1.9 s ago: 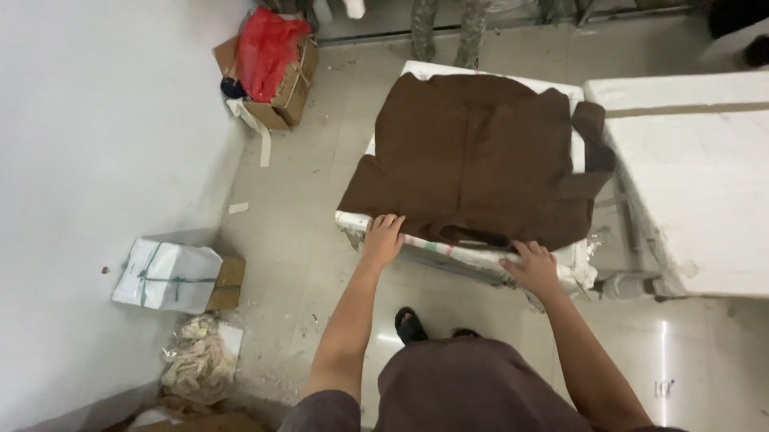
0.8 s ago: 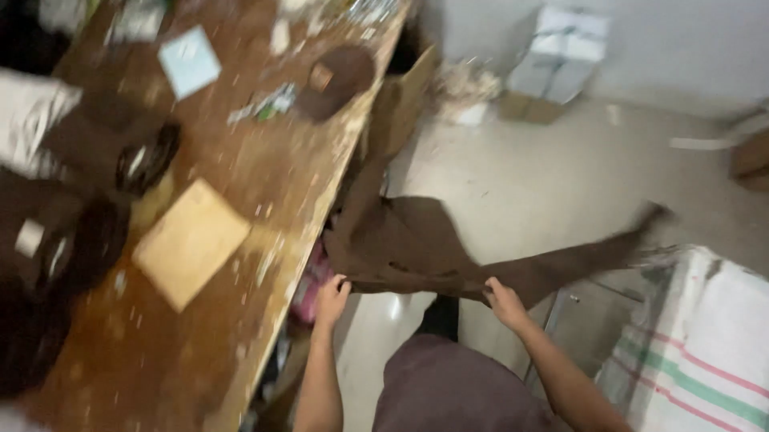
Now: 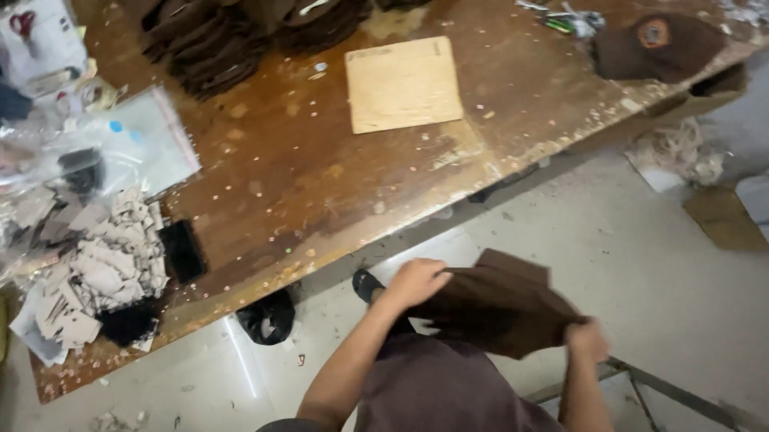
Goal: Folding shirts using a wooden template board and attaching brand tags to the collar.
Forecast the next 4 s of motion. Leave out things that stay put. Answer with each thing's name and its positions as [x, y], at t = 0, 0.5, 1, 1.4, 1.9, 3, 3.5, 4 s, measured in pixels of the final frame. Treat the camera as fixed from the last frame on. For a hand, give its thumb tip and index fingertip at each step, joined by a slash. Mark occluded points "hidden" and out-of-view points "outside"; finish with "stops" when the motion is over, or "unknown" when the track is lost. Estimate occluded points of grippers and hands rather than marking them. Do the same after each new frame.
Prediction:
brown long-sleeved shirt: [499, 310] [457, 182] [350, 168] [359, 183] [359, 174] [379, 178] [360, 179] [357, 170]
left hand: [449, 277]/[436, 279] [327, 266]/[317, 286] [243, 289]/[218, 285] [273, 188]/[261, 174] [303, 135]/[292, 121] [325, 109]/[316, 94] [281, 177]/[266, 165] [273, 163]/[259, 152]
right hand: [577, 329]/[583, 324] [409, 58]/[401, 52] [279, 188]/[271, 166] [367, 127]/[377, 111] [344, 95]/[345, 84] [387, 19]/[387, 24] [372, 133]/[378, 111] [359, 110]/[372, 93]

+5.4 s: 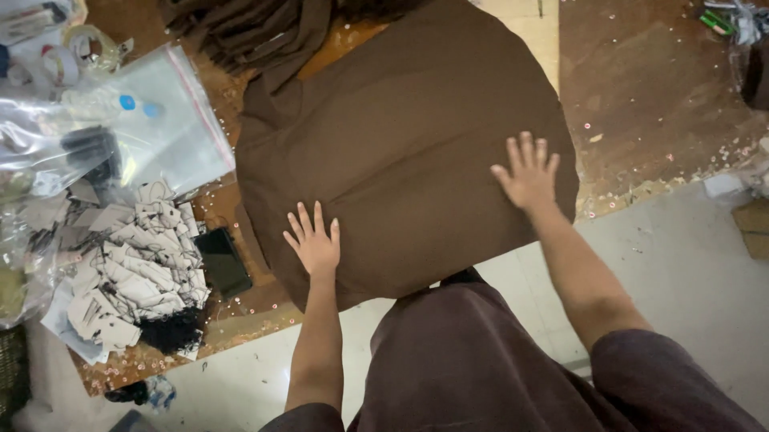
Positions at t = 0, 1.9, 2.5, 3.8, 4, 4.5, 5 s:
brown long-sleeved shirt: [406, 162] [411, 155] [387, 181] stops
wooden template board: [531, 30] [616, 24] [389, 162] [291, 230] [291, 227] [294, 225] [294, 214]
left hand: [335, 221]/[316, 203] [338, 217]/[319, 200] [285, 248]/[274, 232] [243, 282]/[233, 273] [245, 280]/[235, 271] [248, 279]/[237, 272] [275, 320]/[274, 322]
right hand: [495, 167]/[513, 141] [611, 70]/[634, 47] [453, 159]/[451, 159] [339, 244]/[350, 219] [340, 244]/[350, 219] [340, 244]/[351, 218] [412, 234]/[421, 216]

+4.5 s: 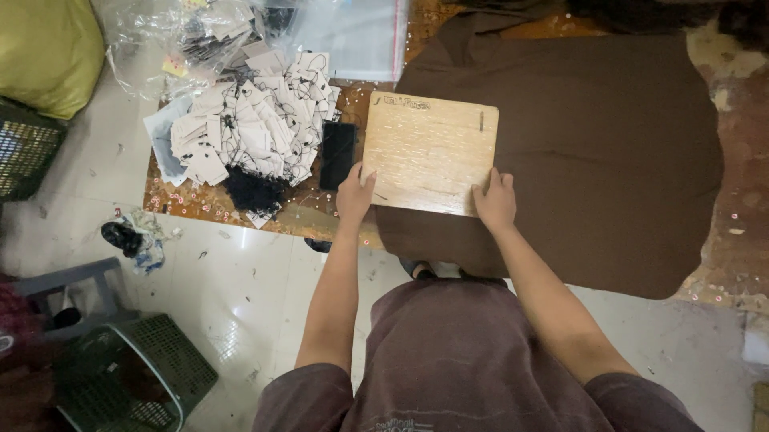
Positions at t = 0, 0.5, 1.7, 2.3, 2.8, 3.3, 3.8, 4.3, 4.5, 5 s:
brown long-sleeved shirt: [553, 158] [553, 158] [555, 167] [571, 191] [582, 190] [567, 145] [564, 140] [584, 124] [582, 125] [581, 133]
left hand: [373, 174]/[361, 165] [370, 226]/[363, 228] [420, 279]/[413, 279] [398, 304]/[396, 299] [412, 258]/[407, 236] [422, 115]/[426, 105] [406, 99]/[411, 97] [494, 173]/[480, 145] [535, 241]/[528, 202] [532, 244]/[525, 208]
right hand: [476, 189]/[495, 173] [538, 218]/[556, 207] [604, 286]/[574, 262] [636, 308]/[629, 301] [667, 284]/[657, 288] [672, 201]/[664, 210] [669, 186]/[660, 194] [559, 208]/[572, 184] [521, 228]/[533, 191] [609, 220]/[628, 194]

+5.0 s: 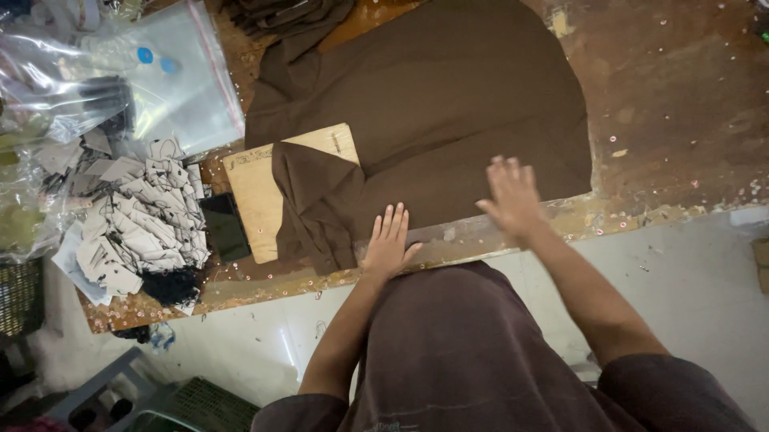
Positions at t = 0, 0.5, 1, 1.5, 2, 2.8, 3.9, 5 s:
brown long-sleeved shirt: [423, 126] [420, 126] [418, 129] [415, 128] [396, 132] [386, 139] [418, 126] [406, 106]
left hand: [421, 246]/[407, 213] [421, 245]/[406, 214] [311, 273]/[300, 272] [318, 262]/[311, 266] [336, 224]/[330, 221] [328, 226]/[319, 211] [364, 209]/[350, 191] [294, 145]/[272, 127]
right hand: [479, 201]/[492, 167] [565, 176]/[600, 150] [563, 174]/[599, 147] [558, 174]/[597, 149] [367, 215]/[348, 190] [359, 54]/[347, 46] [452, 186]/[441, 158] [443, 36]/[455, 4]

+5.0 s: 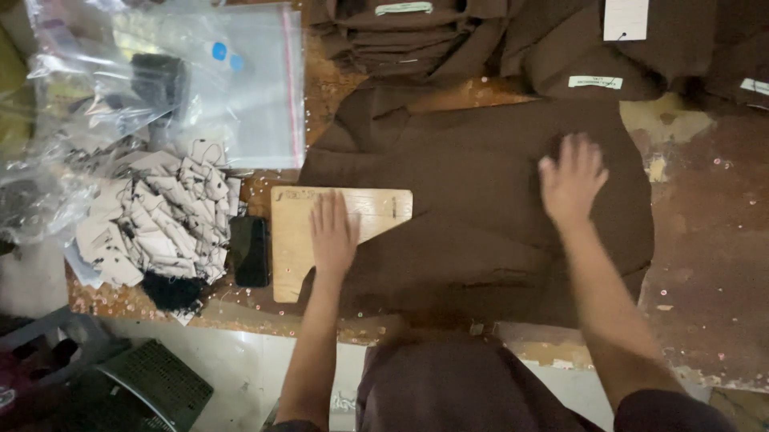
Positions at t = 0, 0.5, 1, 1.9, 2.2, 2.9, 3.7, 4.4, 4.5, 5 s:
brown long-sleeved shirt: [481, 210] [481, 205] [473, 265] [468, 277] [469, 272] [483, 270] [478, 266] [455, 269] [456, 274] [443, 306]
left hand: [357, 217]/[341, 193] [351, 131]/[337, 127] [334, 251]/[329, 245] [322, 265]/[317, 257] [324, 260]/[317, 251] [351, 232]/[326, 203] [348, 232]/[325, 204] [337, 232]/[330, 208] [335, 228]/[331, 208] [362, 305]/[372, 293]
right hand: [544, 161]/[569, 137] [588, 123]/[600, 117] [595, 292]/[597, 288] [581, 324]/[585, 318] [564, 310]/[573, 296] [431, 235]/[450, 207] [558, 206]/[581, 193] [478, 281]/[496, 248] [477, 366]/[498, 319] [382, 331]/[423, 291]

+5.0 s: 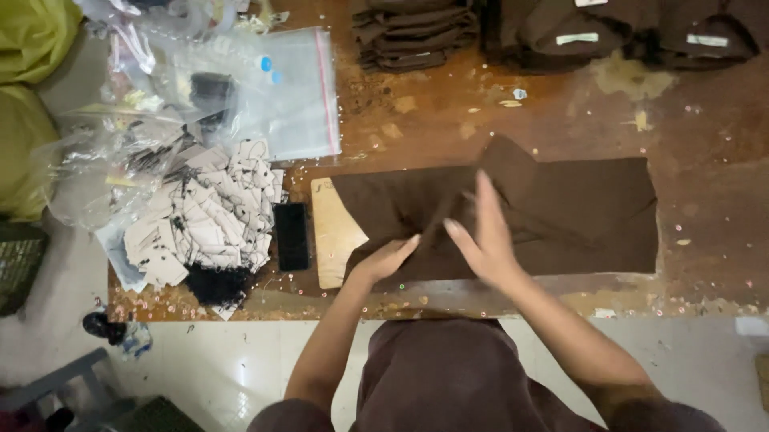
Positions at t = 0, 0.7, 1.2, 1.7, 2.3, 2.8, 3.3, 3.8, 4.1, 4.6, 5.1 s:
brown long-sleeved shirt: [493, 222] [491, 224] [491, 220] [495, 224] [518, 222] [520, 234] [531, 232] [496, 226] [498, 239] [509, 234] [510, 237]
left hand: [419, 230]/[421, 235] [373, 259]/[367, 245] [380, 259]/[363, 240] [468, 235]/[452, 210] [657, 276]/[631, 243] [661, 289]/[637, 256] [672, 300]/[652, 267] [600, 283]/[604, 281] [583, 285]/[568, 279] [567, 285]/[570, 288] [646, 306]/[611, 293]
right hand: [450, 222]/[484, 173] [382, 198]/[385, 175] [378, 193]/[377, 170] [497, 188]/[505, 164] [648, 195]/[654, 168] [655, 204]/[659, 174] [669, 204]/[675, 177] [617, 189]/[609, 184] [587, 197]/[580, 190] [638, 246]/[620, 242] [616, 238]/[600, 236]

